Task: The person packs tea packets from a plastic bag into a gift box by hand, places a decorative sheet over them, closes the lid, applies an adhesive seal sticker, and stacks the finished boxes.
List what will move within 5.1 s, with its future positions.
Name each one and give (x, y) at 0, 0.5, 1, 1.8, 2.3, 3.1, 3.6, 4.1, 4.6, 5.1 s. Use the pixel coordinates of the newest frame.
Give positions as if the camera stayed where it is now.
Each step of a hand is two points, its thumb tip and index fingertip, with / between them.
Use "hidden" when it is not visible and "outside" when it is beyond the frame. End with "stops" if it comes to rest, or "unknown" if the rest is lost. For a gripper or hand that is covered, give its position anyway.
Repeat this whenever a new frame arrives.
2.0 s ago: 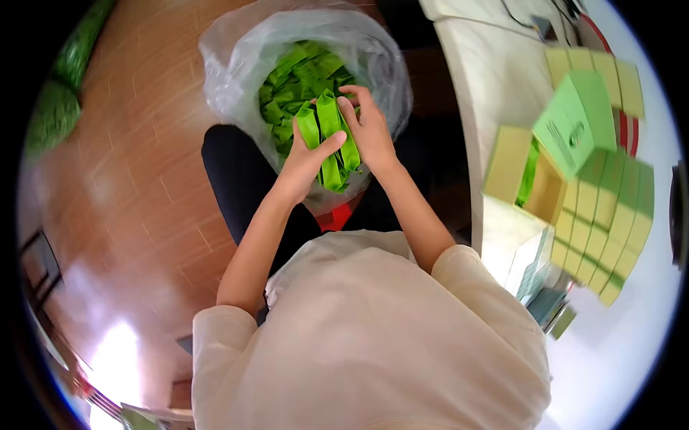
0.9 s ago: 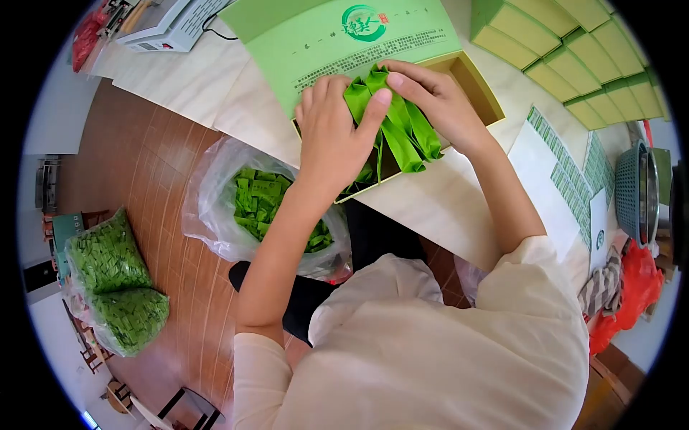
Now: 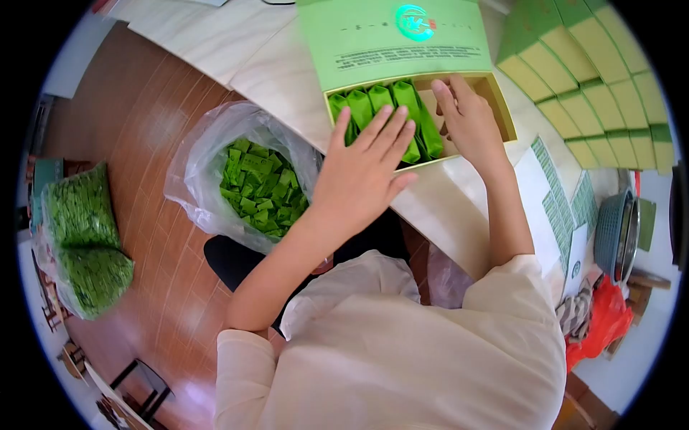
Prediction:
bunch of green tea packets: (401, 116) (380, 129) hidden hidden hidden hidden hidden hidden hidden hidden
bunch of green tea packets: hidden hidden hidden hidden (233, 228) (232, 252) (233, 252) (236, 258) (228, 258) (228, 266)
open green and yellow gift box: (420, 120) (415, 120) (395, 119) stops
left hand: (410, 177)/(410, 127) (392, 201)/(319, 140) (267, 200)/(252, 186) (247, 237)/(239, 239) (246, 231)/(231, 220) (228, 256)/(245, 258) (246, 256)/(249, 252) (231, 262)/(231, 237) (216, 265)/(228, 243) (221, 266)/(215, 259)
right hand: (437, 85)/(438, 93) (384, 108)/(399, 93) (269, 174)/(266, 148) (268, 225)/(267, 214) (222, 229)/(220, 221) (234, 226)/(222, 227) (228, 263)/(214, 222) (234, 257)/(222, 233) (233, 264)/(220, 241) (242, 264)/(243, 259)

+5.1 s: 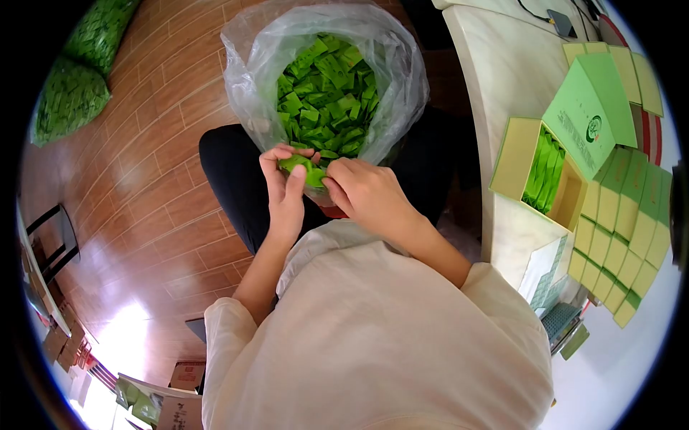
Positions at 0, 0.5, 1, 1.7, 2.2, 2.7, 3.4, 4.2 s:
bunch of green tea packets: (305, 171) (321, 202) (323, 188) (266, 154) (292, 150) (291, 138) (296, 141) (305, 130)
left hand: (294, 165)/(284, 150) (330, 201)/(333, 190) (316, 171)/(331, 174) (258, 132)/(262, 131) (280, 126)/(291, 135) (282, 121)/(279, 126) (290, 120)/(282, 126) (293, 114)/(289, 120)
right hand: (330, 181)/(338, 177) (349, 208)/(356, 203) (340, 196)/(334, 181) (289, 122)/(299, 112) (311, 115)/(315, 106) (301, 146)/(300, 129) (330, 113)/(339, 106) (321, 118)/(315, 115)

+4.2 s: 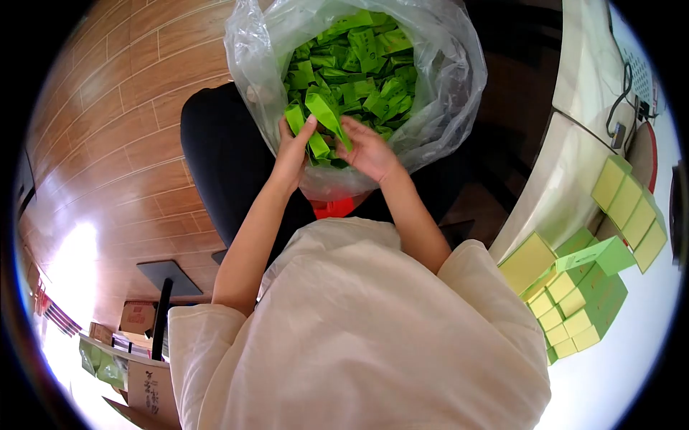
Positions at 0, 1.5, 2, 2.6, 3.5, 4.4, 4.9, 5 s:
bunch of green tea packets: (318, 127) (365, 179) (544, 324) (531, 281) (536, 302) hidden hidden hidden
bunch of green tea packets: hidden hidden hidden hidden hidden hidden (342, 66) (346, 82)
left hand: (313, 116)/(301, 110) (388, 188)/(381, 144) (544, 352)/(574, 327) (553, 297)/(561, 274) (365, 144)/(375, 131) unknown
right hand: (345, 127)/(337, 117) (404, 228)/(404, 201) (556, 350)/(571, 332) (555, 296)/(557, 275) (408, 262)/(414, 256) (352, 13)/(372, 20) (356, 71)/(351, 70) (361, 91)/(353, 87)

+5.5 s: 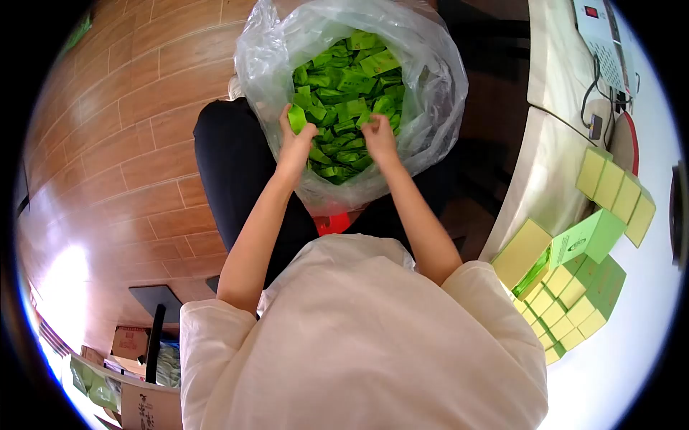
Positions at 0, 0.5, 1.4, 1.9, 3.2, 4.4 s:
bunch of green tea packets: (298, 120) (306, 120) (302, 122) (313, 121) (391, 186) (533, 292)
left hand: (314, 126)/(292, 106) (325, 115)/(306, 114) (311, 109)/(293, 114) (326, 111)/(293, 112) (415, 203)/(395, 138) (551, 290)/(551, 272)
right hand: (362, 123)/(373, 114) (357, 95)/(353, 76) (340, 105)/(341, 95) (332, 126)/(327, 116) (415, 191)/(422, 175) (555, 295)/(550, 281)

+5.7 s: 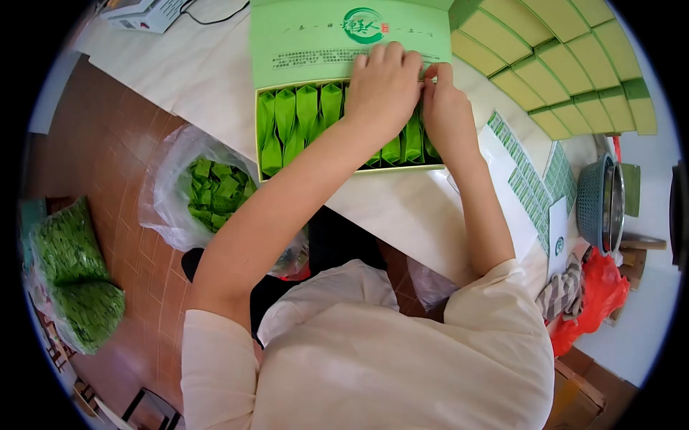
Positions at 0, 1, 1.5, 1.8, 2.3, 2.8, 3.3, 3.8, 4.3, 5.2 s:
pair of green tea packets: hidden hidden hidden hidden (208, 214) (180, 253) (191, 285) (202, 262) (205, 234) (487, 109)
left hand: (421, 80)/(415, 64) (189, 291)/(181, 288) (180, 289)/(175, 285) (178, 289)/(174, 286) (179, 284)/(174, 282) (195, 268)/(196, 254) (196, 300)/(185, 292) (189, 276)/(152, 276) (229, 238)/(193, 200) (435, 136)/(442, 115)
right hand: (425, 83)/(433, 82) (216, 224)/(217, 215) (212, 227)/(213, 207) (216, 237)/(210, 220) (219, 212)/(221, 201) (196, 250)/(193, 237) (193, 260)/(196, 260) (205, 243)/(206, 248) (212, 242)/(204, 211) (488, 77)/(504, 46)

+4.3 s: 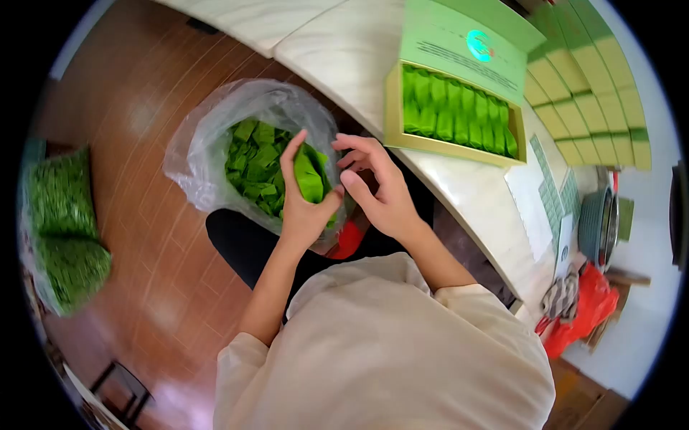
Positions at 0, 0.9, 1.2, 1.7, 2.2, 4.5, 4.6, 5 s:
pair of green tea packets: (311, 175) (562, 129) (546, 95) (520, 144) (522, 143) hidden hidden hidden
open green and yellow gift box: (458, 115) (458, 115) (458, 115) (458, 115) (454, 119) (421, 111) stops
left hand: (337, 185)/(301, 138) (514, 140)/(519, 127) (514, 152)/(513, 128) (511, 147)/(515, 110) (504, 137)/(510, 108) unknown
right hand: (338, 180)/(340, 146) (557, 110)/(570, 94) (535, 98)/(541, 83) (511, 98)/(516, 99) (523, 92)/(524, 83) (558, 258)/(565, 256) stops

